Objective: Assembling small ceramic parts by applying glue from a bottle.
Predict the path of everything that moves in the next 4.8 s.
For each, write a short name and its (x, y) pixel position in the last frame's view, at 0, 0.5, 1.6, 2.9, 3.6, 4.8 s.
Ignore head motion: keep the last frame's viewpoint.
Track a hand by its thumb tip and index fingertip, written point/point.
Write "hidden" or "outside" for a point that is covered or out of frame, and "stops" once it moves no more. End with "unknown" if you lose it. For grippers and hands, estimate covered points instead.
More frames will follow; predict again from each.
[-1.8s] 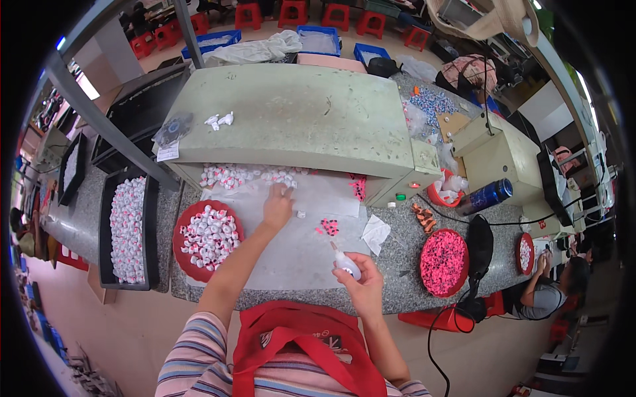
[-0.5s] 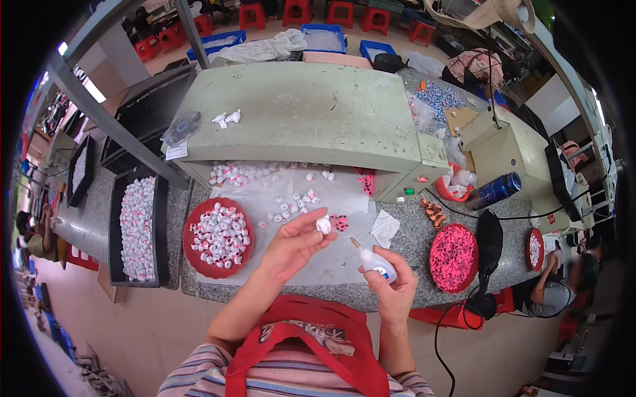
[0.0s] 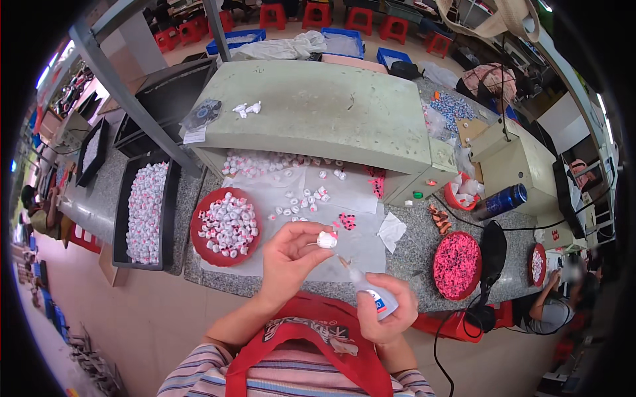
small glue bottle: (376, 297) (369, 296) (377, 297) (376, 299) (385, 296) (338, 226)
white ceramic figurine: (327, 239) (329, 244) (331, 243) (326, 245) (329, 243) (301, 228)
left hand: (328, 251)/(322, 231) (330, 257)/(324, 234) (332, 258)/(326, 235) (326, 262)/(322, 232) (327, 258)/(327, 232) (301, 239)/(298, 216)
right hand: (359, 290)/(371, 275) (356, 288)/(367, 276) (361, 290)/(371, 277) (359, 289)/(369, 277) (368, 288)/(376, 276) (335, 228)/(339, 220)

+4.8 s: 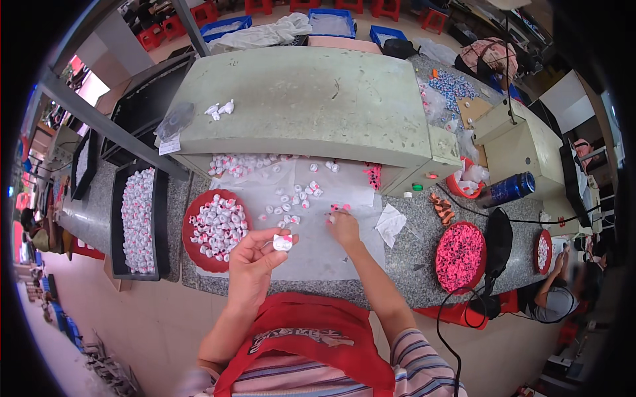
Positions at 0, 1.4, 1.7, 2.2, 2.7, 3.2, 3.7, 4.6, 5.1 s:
small glue bottle: (332, 219) (364, 291) (365, 290) (353, 261) (365, 275) (362, 290) (354, 282) (351, 273) (376, 258)
white ceramic figurine: (282, 242) (323, 272) (323, 272) (323, 243) (326, 269) (323, 272) (316, 268) (313, 263) (250, 228)
white tissue: (391, 224) (391, 224) (391, 224) (391, 224) (391, 224) (391, 224) (391, 224) (313, 262) (351, 259)
tiny pink part: hidden (328, 275) (328, 276) (324, 246) (325, 259) (327, 275) (320, 271) hidden hidden
left hand: (283, 254)/(278, 229) (319, 280)/(323, 262) (318, 280)/(323, 264) (316, 243)/(321, 232) (321, 277)/(325, 259) (315, 281)/(321, 261) (310, 276)/(314, 258) (310, 263)/(318, 254) (249, 233)/(250, 225)
right hand: (329, 222)/(333, 212) (331, 280)/(335, 268) (330, 280)/(336, 270) (329, 255)/(334, 242) (332, 275)/(333, 263) (330, 282)/(331, 264) (324, 276)/(322, 261) (329, 270)/(327, 256) (360, 256)/(366, 254)

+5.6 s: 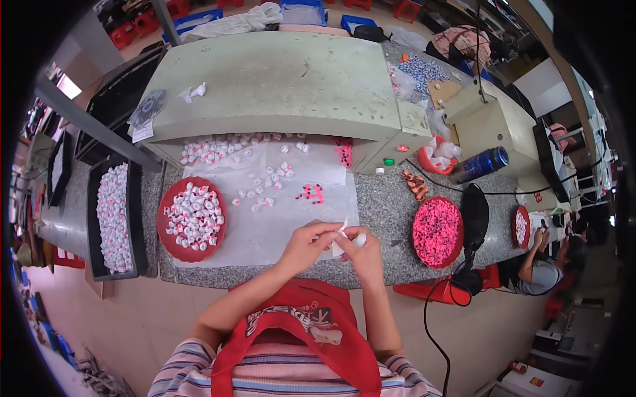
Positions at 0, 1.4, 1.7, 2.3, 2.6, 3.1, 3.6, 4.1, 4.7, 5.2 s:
small glue bottle: (360, 240) (389, 271) (344, 259) (361, 254) (353, 283) (347, 290) (348, 292) (351, 299) (350, 296) (349, 289)
white ceramic figurine: hidden hidden (256, 207) (292, 216) (291, 221) (289, 230) stops
white tissue: (340, 239) (378, 207) stops
left hand: (329, 235)/(332, 225) (346, 240)/(348, 225) (259, 213)/(257, 205) (281, 224)/(292, 198) (290, 233)/(285, 206) (288, 242)/(277, 220) (286, 242)/(274, 222) unknown
right hand: (339, 236)/(343, 234) (378, 266)/(377, 254) (337, 264)/(340, 242) (344, 256)/(355, 233) (337, 276)/(349, 257) (328, 279)/(342, 266) (328, 279)/(341, 268) (331, 283)/(341, 275) (330, 281)/(341, 272) (333, 279)/(339, 266)

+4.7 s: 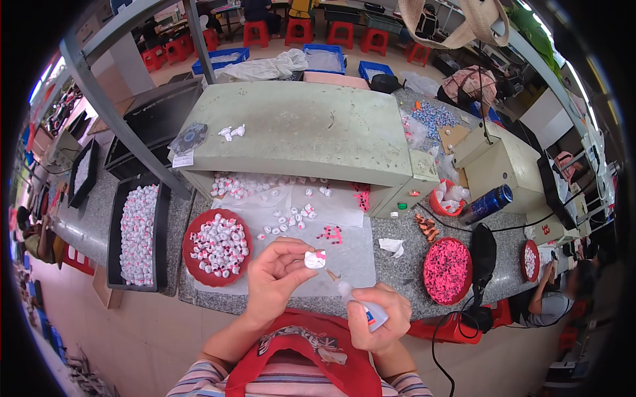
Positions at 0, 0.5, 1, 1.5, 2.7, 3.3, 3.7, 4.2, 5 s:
small glue bottle: (367, 311) (366, 306) (348, 247) (346, 252) (423, 245) (383, 284) (354, 298) (360, 291) (365, 280)
white ceramic figurine: (315, 259) (313, 257) (295, 254) (304, 257) (350, 222) (326, 269) (305, 279) (316, 272) (323, 264)
tiny pink part: hidden hidden hidden hidden (381, 248) (335, 276) (312, 285) (321, 279) (328, 267)
left hand: (312, 272)/(305, 250) (310, 272)/(302, 246) (294, 267)/(290, 242) (299, 269)/(299, 242) (346, 236)/(343, 208) (322, 286)/(325, 259) (302, 293)/(301, 271) (313, 287)/(313, 263) (321, 273)/(321, 253)
right hand: (351, 299)/(360, 290) (353, 298)/(359, 286) (341, 250)/(346, 243) (337, 257)/(342, 248) (392, 254)/(393, 247) (339, 282)/(348, 277) (315, 290)/(323, 283) (326, 283)/(334, 279) (331, 275)/(334, 262)

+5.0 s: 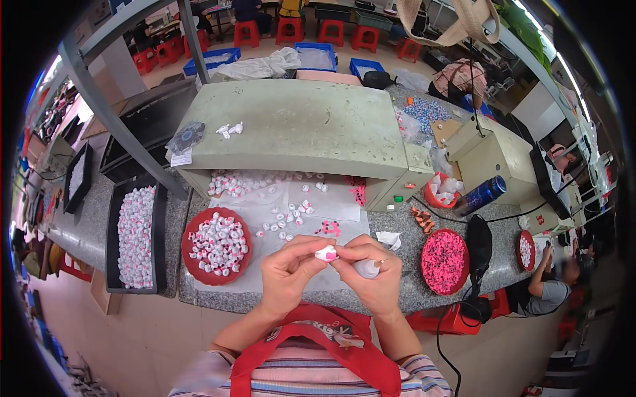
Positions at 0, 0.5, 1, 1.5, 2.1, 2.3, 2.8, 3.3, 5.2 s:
small glue bottle: (368, 268) (359, 266) (356, 257) (296, 256) (318, 246) (334, 247) (368, 271) (364, 292) (364, 289)
white ceramic figurine: (326, 254) (324, 249) (323, 253) (275, 257) hidden hidden hidden hidden hidden
white ceramic figurine: hidden hidden hidden hidden hidden (272, 229) (317, 239) (314, 249) (312, 250)
left hand: (324, 263)/(324, 243) (321, 253)/(321, 230) (319, 262)/(319, 246) (272, 258)/(273, 253) (262, 239)/(261, 232) (268, 234)/(268, 228) (315, 250)/(313, 223) (315, 261)/(309, 240) (312, 262)/(307, 239)
right hand: (335, 264)/(337, 251) (331, 260)/(331, 249) (329, 259)/(329, 250) (281, 257)/(280, 257) (304, 247)/(308, 243) (321, 251)/(328, 241) (350, 277)/(366, 251) (349, 285)/(358, 274) (349, 282)/(357, 269)

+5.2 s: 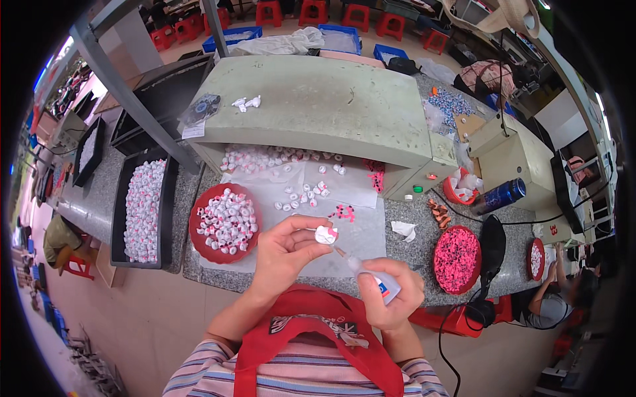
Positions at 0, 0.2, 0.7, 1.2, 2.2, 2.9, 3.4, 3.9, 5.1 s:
small glue bottle: (379, 283) (380, 220) (361, 218) (376, 252) (367, 237) (376, 257) (329, 242) (330, 230) (366, 281)
white ceramic figurine: (326, 235) (310, 222) (317, 216) (333, 227) (332, 222) (331, 253) (301, 239) hidden hidden
tiny pink part: hidden hidden hidden (336, 244) (337, 225) hidden hidden hidden hidden
left hand: (324, 248)/(321, 222) (314, 235)/(310, 211) (313, 229)/(311, 206) (328, 240)/(328, 218) (329, 227)/(332, 212) (325, 261)/(328, 240) (297, 245)/(297, 235) (277, 213)/(279, 207) (315, 240)/(307, 216)
right hand: (363, 274)/(373, 261) (373, 221)/(375, 214) (350, 218)/(353, 217) (342, 247)/(346, 240) (338, 231)/(342, 221) (339, 258)/(342, 245) (307, 242)/(308, 240) (316, 233)/(320, 224) (351, 274)/(363, 260)

